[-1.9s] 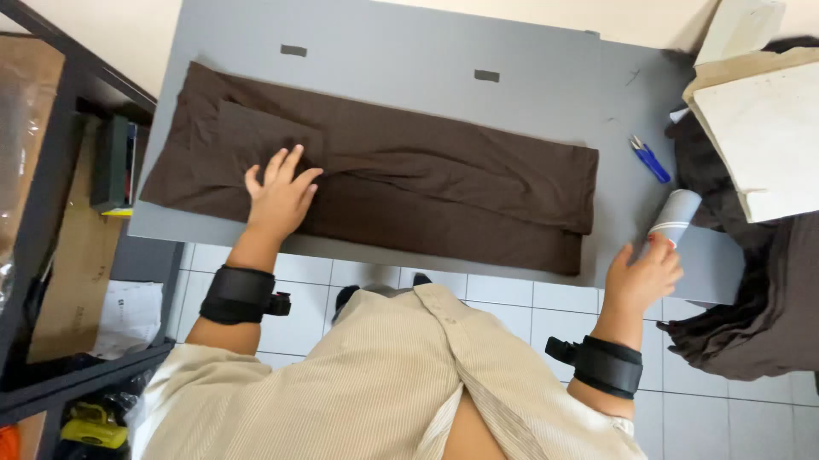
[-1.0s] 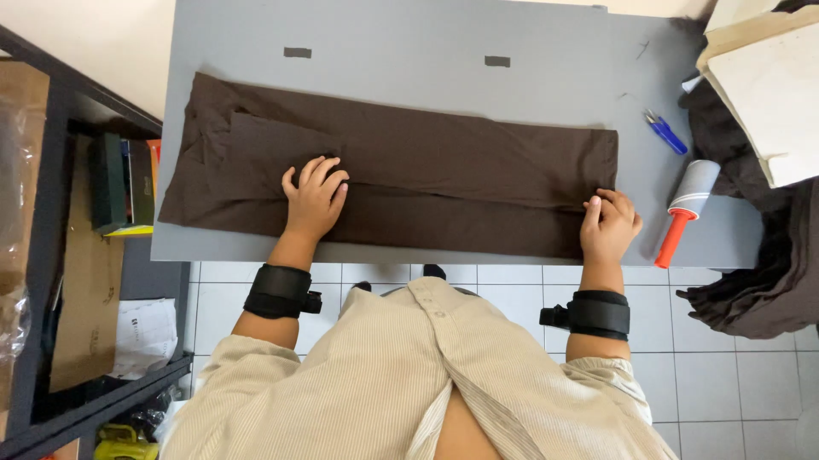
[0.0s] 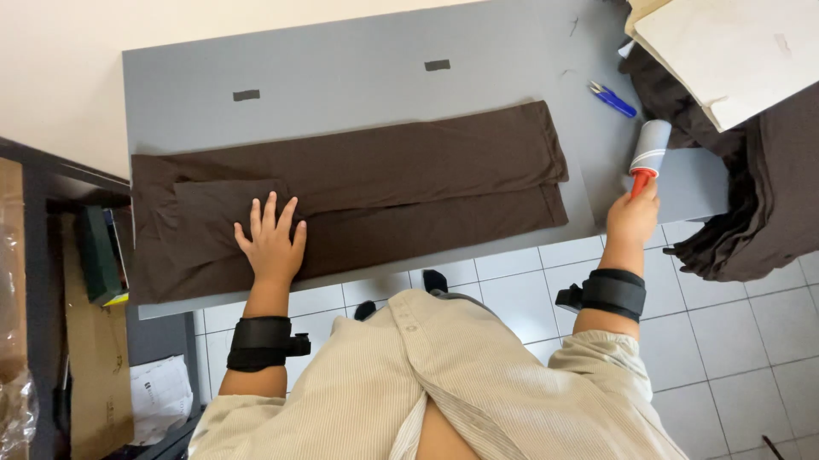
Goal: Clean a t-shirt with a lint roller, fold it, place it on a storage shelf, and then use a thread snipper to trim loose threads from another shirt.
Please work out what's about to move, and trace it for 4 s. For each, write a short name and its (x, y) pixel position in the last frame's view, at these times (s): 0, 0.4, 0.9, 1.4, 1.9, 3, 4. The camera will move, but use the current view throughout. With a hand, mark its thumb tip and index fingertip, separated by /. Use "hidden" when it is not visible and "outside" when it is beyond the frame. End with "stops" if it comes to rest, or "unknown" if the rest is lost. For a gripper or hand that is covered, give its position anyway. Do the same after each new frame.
dark brown t-shirt: (352, 198) (352, 198) (352, 198) (352, 198) (352, 198) (352, 206) (273, 220)
lint roller with orange handle: (645, 166) (454, 167) (573, 138) (624, 146) (622, 161) stops
right hand: (626, 198)/(657, 180) (465, 201)/(465, 176) (562, 171)/(569, 149) (594, 165)/(613, 144) (512, 140)/(525, 110) (540, 179)/(561, 173) (339, 185)/(342, 147)

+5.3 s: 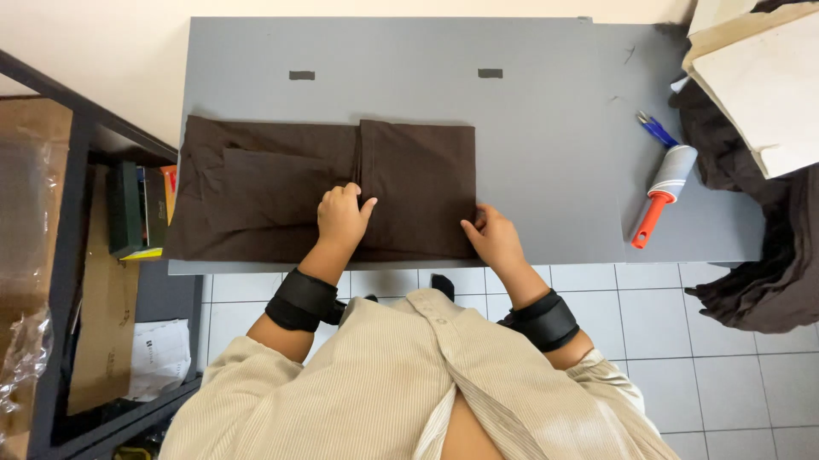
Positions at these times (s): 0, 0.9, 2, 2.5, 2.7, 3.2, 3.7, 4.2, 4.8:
dark brown t-shirt: (326, 189) (335, 191) (488, 184) (416, 190) (389, 188) (365, 194) (378, 187) (393, 205) (404, 176)
left hand: (373, 200)/(357, 192) (355, 205)/(344, 186) (550, 107)/(541, 101) (449, 51)/(448, 49) (330, 111)/(328, 108) (308, 128)/(306, 127) (304, 135)/(305, 119) (307, 123)/(319, 134) (331, 226)/(324, 209)
right hand: (465, 224)/(479, 206) (471, 214)/(483, 200) (582, 214)/(587, 217) (495, 217)/(507, 217) (371, 261)/(375, 252) (339, 244)/(346, 239) (335, 268)/(325, 257) (501, 179)/(535, 165) (457, 236)/(468, 232)

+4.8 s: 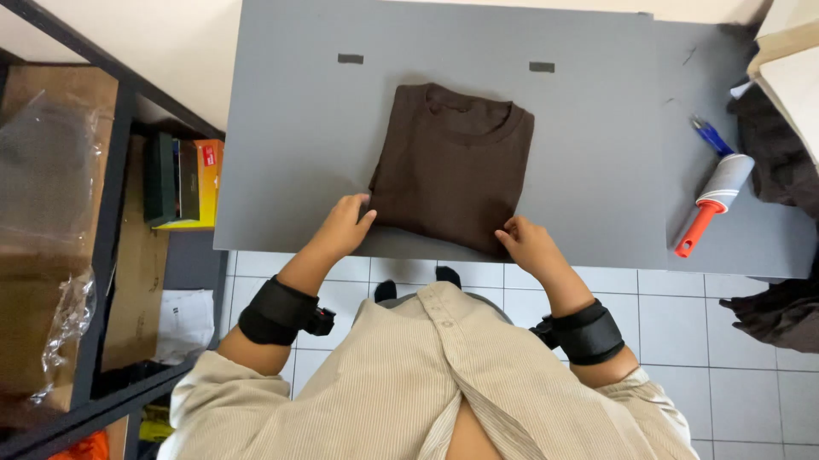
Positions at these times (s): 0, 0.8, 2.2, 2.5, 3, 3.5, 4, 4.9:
dark brown t-shirt: (450, 169) (459, 172) (457, 171) (458, 177) (456, 176) (456, 176) (459, 176) (407, 170)
lint roller with orange handle: (714, 202) (714, 202) (714, 202) (714, 202) (714, 202) (714, 202) (719, 207) (423, 224)
left hand: (374, 214)/(367, 197) (386, 187)/(380, 185) (389, 210)/(385, 194) (391, 209)/(385, 195) (379, 226)/(386, 203) (352, 213)/(364, 200) (479, 253)/(496, 236) (373, 232)/(336, 179)
right hand: (500, 233)/(509, 229) (427, 198)/(414, 189) (398, 102)/(403, 94) (410, 89)/(413, 88) (459, 175)/(456, 139) (592, 217)/(630, 189) (701, 231)/(717, 231) (454, 250)/(440, 237)

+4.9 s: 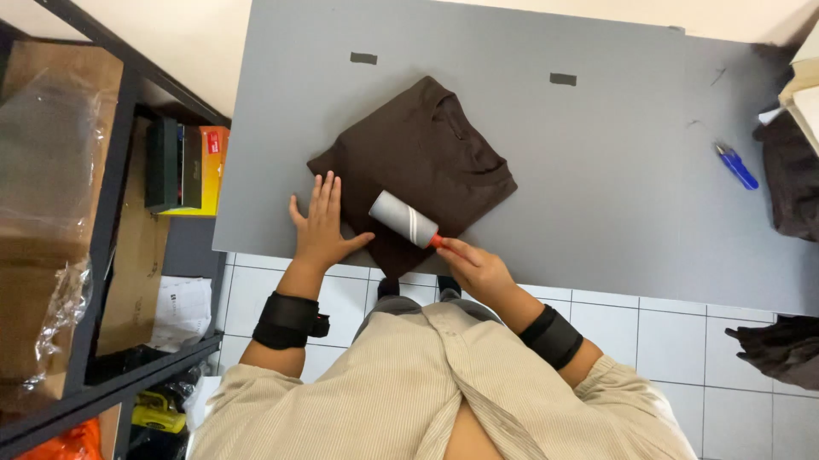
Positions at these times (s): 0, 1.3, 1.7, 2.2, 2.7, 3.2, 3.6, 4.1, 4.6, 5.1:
lint roller with orange handle: (424, 233) (365, 152) (410, 133) (345, 211) (341, 199) (343, 216) (418, 236) (394, 284) (514, 230) (430, 205)
left hand: (373, 234)/(337, 178) (366, 238)/(372, 208) (368, 236)/(371, 205) (355, 228)/(311, 185) (353, 226)/(308, 185) (337, 233)/(304, 187) (362, 229)/(348, 188) stops
right hand: (454, 260)/(441, 246) (414, 176)/(412, 162) (434, 156)/(436, 145) (388, 237)/(384, 223) (376, 219)/(374, 205) (382, 244)/(378, 231) (434, 262)/(435, 254) (428, 303)/(424, 298) (505, 251)/(508, 248) (437, 234)/(437, 226)

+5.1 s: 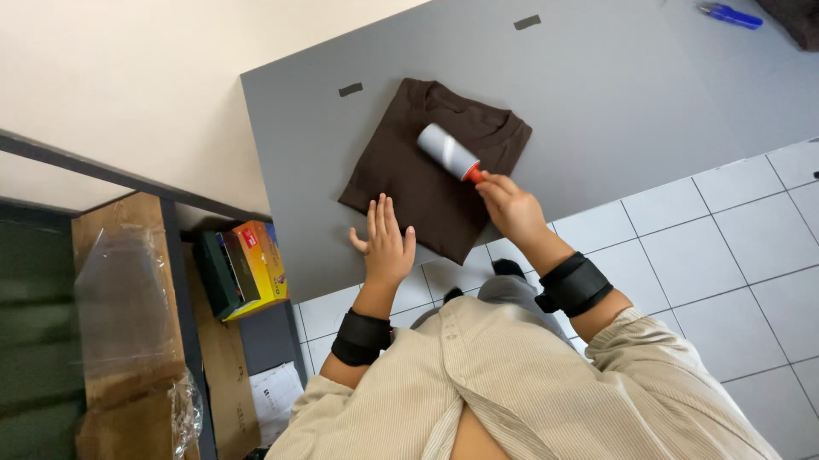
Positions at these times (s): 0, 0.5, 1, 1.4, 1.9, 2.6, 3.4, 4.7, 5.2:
dark brown t-shirt: (435, 166) (435, 166) (435, 166) (435, 166) (469, 152) (511, 260) (363, 427) outside outside
lint roller with orange handle: (465, 166) (617, 114) (748, 92) (751, 63) (779, 49) (779, 49) hidden hidden hidden
left hand: (409, 229)/(386, 199) (410, 226)/(386, 198) (418, 249)/(423, 208) (431, 240)/(440, 205) (481, 196)/(484, 179) (516, 338)/(524, 325) outside/(297, 426) outside outside
right hand: (481, 197)/(479, 189) (617, 143)/(620, 137) (736, 123)/(755, 106) (749, 100)/(772, 70) (627, 188)/(615, 180) (494, 320)/(478, 312) (375, 435)/(352, 431) outside outside

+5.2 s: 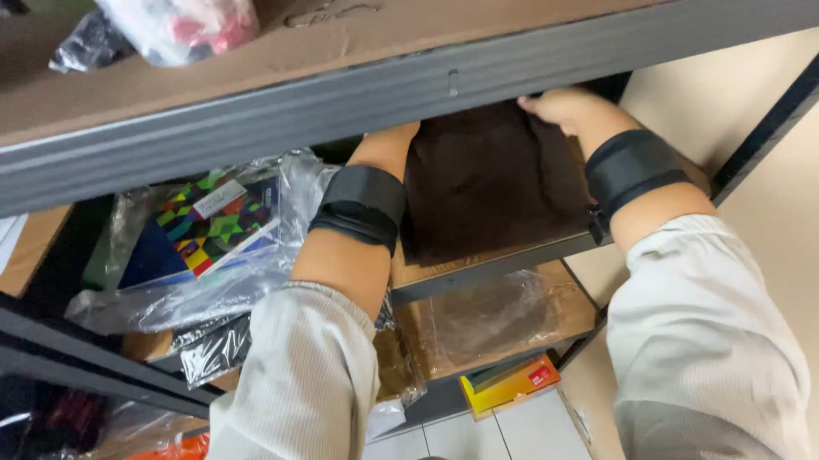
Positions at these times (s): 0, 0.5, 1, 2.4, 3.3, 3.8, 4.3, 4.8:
dark brown t-shirt: (493, 183) (468, 184) (482, 164) (433, 192) (477, 178) (459, 189) (458, 194) (478, 182)
left hand: (430, 104)/(421, 92) (410, 159)/(408, 153) (446, 157)/(433, 134) (398, 295)/(399, 283) (426, 115)/(422, 106) (465, 101)/(462, 93) (415, 129)/(413, 121) (419, 177)/(414, 166)
right hand: (526, 89)/(537, 81) (488, 202)/(484, 159) (441, 248)/(427, 219) (461, 253)/(459, 207) (514, 137)/(519, 134) (491, 170)/(499, 161) (487, 155)/(504, 137) (425, 254)/(400, 226)

